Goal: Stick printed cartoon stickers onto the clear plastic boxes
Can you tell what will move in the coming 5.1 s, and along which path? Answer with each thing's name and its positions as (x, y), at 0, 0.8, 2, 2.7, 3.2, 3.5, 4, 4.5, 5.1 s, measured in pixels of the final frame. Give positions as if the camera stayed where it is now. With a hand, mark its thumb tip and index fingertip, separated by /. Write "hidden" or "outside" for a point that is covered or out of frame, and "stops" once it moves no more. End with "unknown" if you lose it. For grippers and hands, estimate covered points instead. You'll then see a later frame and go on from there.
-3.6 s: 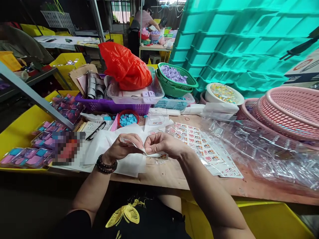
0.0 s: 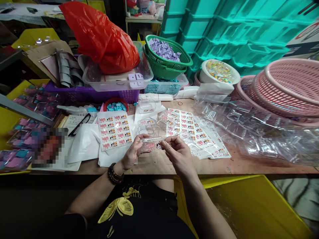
cartoon sticker sheet: (115, 131) (115, 131) (115, 131) (111, 127) (120, 133) (128, 144) (138, 145) (144, 154) (120, 138)
cartoon sticker: (154, 145) (154, 145) (146, 137) hidden hidden hidden hidden hidden hidden
cartoon sticker: hidden hidden hidden hidden hidden hidden hidden (161, 129) (213, 145)
left hand: (142, 141)/(148, 137) (142, 140)/(148, 138) (110, 125)/(97, 114) (95, 117)/(89, 111) (99, 120)/(101, 120) (109, 121)/(107, 114) (143, 137)/(143, 136) (144, 145)/(138, 144) (122, 127)/(116, 122)
right hand: (161, 140)/(165, 143) (162, 140)/(165, 143) (147, 133)/(157, 134) (151, 129)/(156, 123) (135, 123)/(155, 89) (142, 130)/(141, 115) (146, 136)/(150, 137) (158, 136)/(156, 138) (204, 151)/(231, 132)

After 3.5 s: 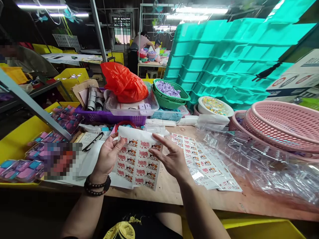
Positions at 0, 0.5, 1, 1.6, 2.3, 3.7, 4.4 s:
cartoon sticker sheet: (139, 160) (147, 162) (150, 172) (126, 156) stops
clear plastic box: (197, 174) (197, 174) (197, 174) (197, 174) (189, 169) (176, 169) (176, 167)
cartoon sticker: hidden hidden (166, 150) (215, 172) (201, 174) (176, 160) (175, 159)
left hand: (125, 139)/(122, 134) (151, 156)/(150, 155) (151, 164)/(145, 163) (130, 147)/(125, 141) (187, 158)/(183, 153) (169, 153)/(174, 154) (168, 153)/(171, 151)
right hand: (150, 149)/(150, 137) (154, 154)/(156, 157) (164, 157)/(161, 158) (207, 178)/(229, 160) (199, 173)/(228, 165) (179, 159)/(179, 162) (177, 157)/(178, 161)

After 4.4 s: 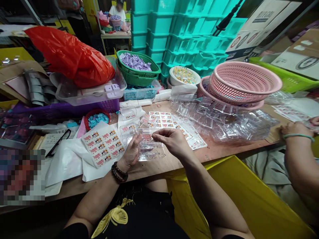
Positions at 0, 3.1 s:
clear plastic box: (150, 144) (132, 140)
left hand: (141, 133)/(147, 129) (127, 136)/(122, 126)
right hand: (150, 134)/(152, 137) (156, 155)/(156, 141)

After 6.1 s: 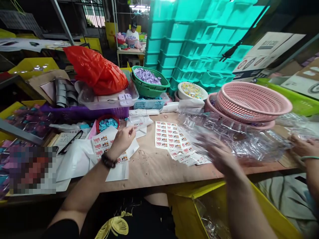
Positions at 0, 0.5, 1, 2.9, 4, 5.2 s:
cartoon sticker sheet: (109, 147) (109, 147) (109, 147) (112, 151) (159, 166) (150, 153)
clear plastic box: (137, 123) (139, 122) (172, 142) hidden hidden hidden
left hand: (134, 132)/(137, 130) (136, 122)/(138, 122) (160, 144)/(167, 143) (109, 143)/(91, 134) (161, 153)/(158, 149) (146, 142)/(138, 135)

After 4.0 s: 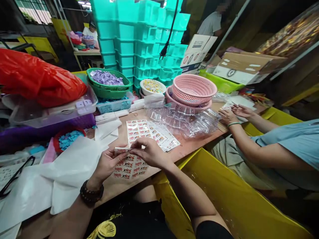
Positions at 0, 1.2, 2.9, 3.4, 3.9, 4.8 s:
cartoon sticker sheet: (130, 165) (125, 155) (127, 151) stops
clear plastic box: hidden (206, 125) hidden (126, 149) stops
cartoon sticker: hidden hidden (151, 141) (126, 148) stops
left hand: (126, 153)/(126, 150) (117, 146)/(109, 141) unknown
right hand: (129, 152)/(131, 152) (199, 125)/(231, 116) (146, 137)/(161, 126) (128, 145)/(135, 149) (125, 145)/(134, 148) (125, 144)/(134, 148)

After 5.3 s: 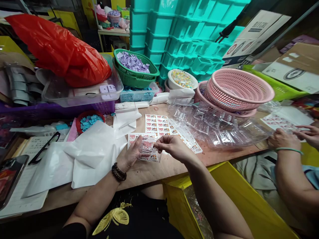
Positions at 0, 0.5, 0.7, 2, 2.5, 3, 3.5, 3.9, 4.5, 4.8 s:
cartoon sticker sheet: (145, 147) (145, 147) (145, 147) (145, 147) (141, 146) (141, 145) (132, 148) (142, 162) (134, 142) (139, 143)
clear plastic box: (148, 147) (148, 147) (148, 147) (167, 146) (208, 218) hidden hidden hidden hidden hidden
right hand: (150, 145)/(157, 148) (150, 145)/(157, 148) (149, 145)/(156, 149) (173, 130)/(176, 128) (199, 208)/(203, 211) (206, 165)/(205, 163) (128, 141)/(130, 141) (139, 138)/(139, 140) (161, 151)/(178, 132) (165, 151)/(177, 138)

